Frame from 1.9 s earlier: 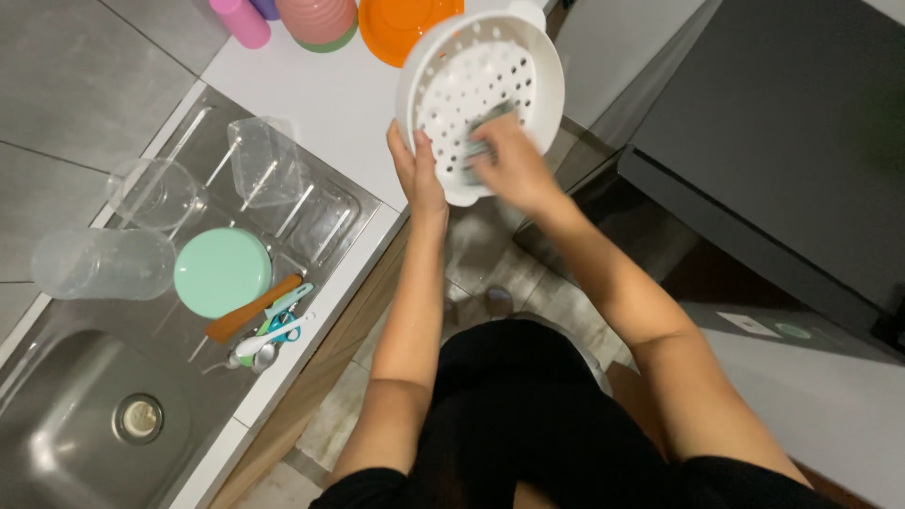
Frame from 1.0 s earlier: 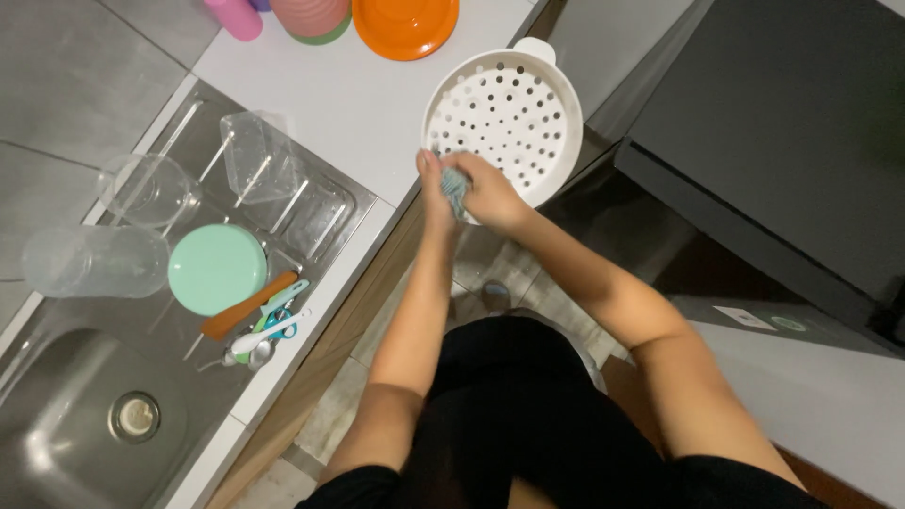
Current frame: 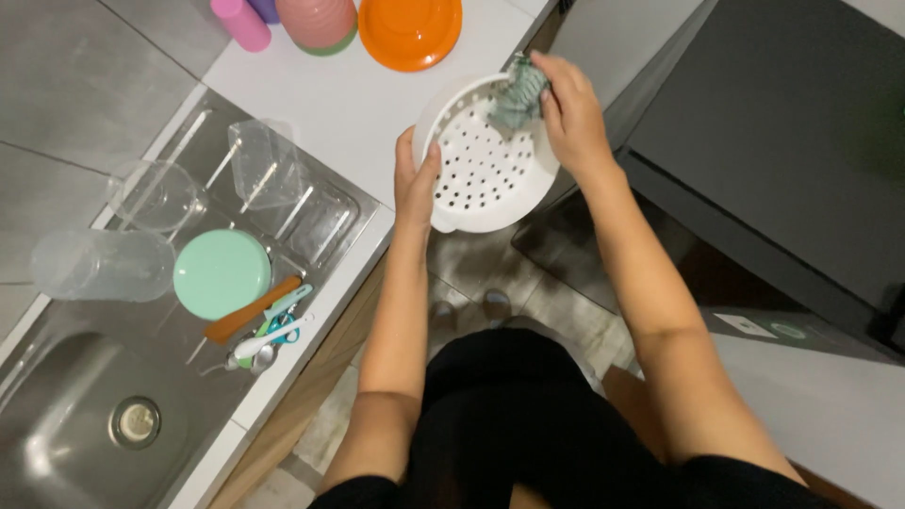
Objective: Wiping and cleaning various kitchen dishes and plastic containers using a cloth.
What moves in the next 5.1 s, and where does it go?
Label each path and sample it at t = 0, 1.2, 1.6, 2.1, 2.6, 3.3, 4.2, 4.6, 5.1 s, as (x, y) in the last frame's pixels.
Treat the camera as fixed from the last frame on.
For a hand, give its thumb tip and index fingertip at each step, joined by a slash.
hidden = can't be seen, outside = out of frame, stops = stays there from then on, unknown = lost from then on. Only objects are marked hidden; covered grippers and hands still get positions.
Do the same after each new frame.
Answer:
white plastic colander: (485, 153) (483, 121) (502, 100) (506, 116) (510, 179) (488, 146) (466, 137) (467, 134) (482, 161)
green checkered cloth: (519, 96) (473, 188) (449, 185) (486, 199) (519, 122) (562, 90) (452, 133) (451, 160) (454, 143)
left hand: (435, 146)/(427, 127) (425, 125)/(413, 106) (420, 120)/(422, 105) (435, 123)/(408, 114) (493, 199)/(489, 180) (409, 146)/(421, 133) (424, 146)/(434, 127) (392, 151)/(417, 132) (400, 169)/(432, 155)
right hand: (547, 91)/(536, 56) (495, 197)/(481, 175) (473, 200)/(455, 162) (509, 197)/(495, 183) (540, 136)/(513, 118) (567, 100)/(537, 94) (462, 142)/(441, 105) (453, 182)/(437, 143) (454, 159)/(452, 110)

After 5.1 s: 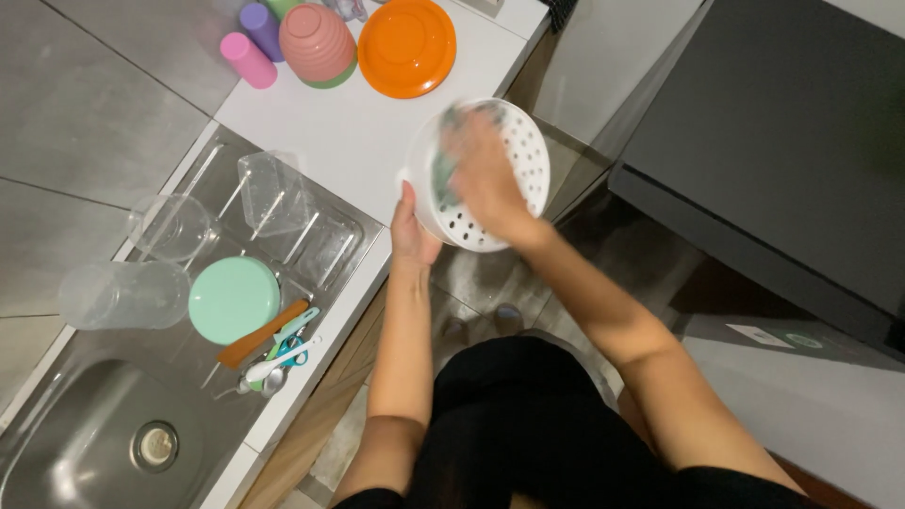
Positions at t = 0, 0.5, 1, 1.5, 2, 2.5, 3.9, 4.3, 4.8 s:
white plastic colander: (481, 174) (432, 172) (471, 161) (478, 173) (443, 173) (468, 203) (417, 53) (407, 59) (418, 56)
green checkered cloth: (450, 158) (526, 146) (544, 139) (480, 244) (430, 191) (457, 110) (466, 104) (460, 119) (433, 104)
left hand: (402, 185)/(432, 170) (351, 200)/(378, 171) (380, 176)/(398, 172) (421, 183)/(416, 161) (394, 191)/(376, 161) (423, 199)/(405, 162) (401, 99)/(391, 96) (411, 91)/(390, 97) (384, 103)/(384, 104)
right hand: (451, 173)/(446, 127) (530, 162)/(527, 136) (550, 145)/(538, 138) (496, 237)/(479, 229) (444, 229)/(412, 214) (460, 152)/(439, 138) (473, 72)/(469, 80) (459, 73)/(448, 85) (414, 77)/(415, 88)

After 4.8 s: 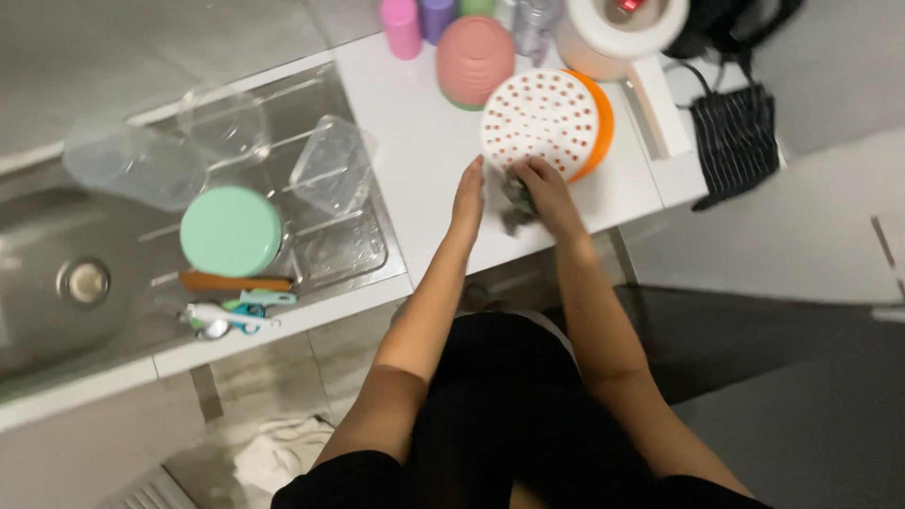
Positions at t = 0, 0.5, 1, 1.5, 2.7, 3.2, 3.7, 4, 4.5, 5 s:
green checkered cloth: (518, 199) (384, 213) (371, 186) (289, 180) (201, 184) (275, 129) (258, 226) (290, 247) (516, 253) (442, 413)
clear rectangular plastic container: (334, 165) (334, 165) (316, 186) (252, 199) (209, 247) (249, 196) (288, 150) (323, 165) (439, 279) (499, 349)
left hand: (477, 162)/(479, 153) (318, 222)/(327, 203) (276, 222)/(275, 215) (248, 209)/(246, 182) (200, 283)/(216, 251) (205, 236)/(218, 201) (244, 178)/(252, 141) (304, 208)/(301, 172) (371, 296)/(400, 255) (414, 302)/(458, 289)
right hand: (519, 165)/(513, 172) (379, 199)/(384, 186) (350, 178)/(362, 152) (284, 182)/(279, 159) (180, 183)/(210, 179) (270, 135)/(274, 129) (255, 243)/(221, 204) (264, 268)/(245, 245) (518, 258)/(496, 231) (467, 418)/(450, 395)

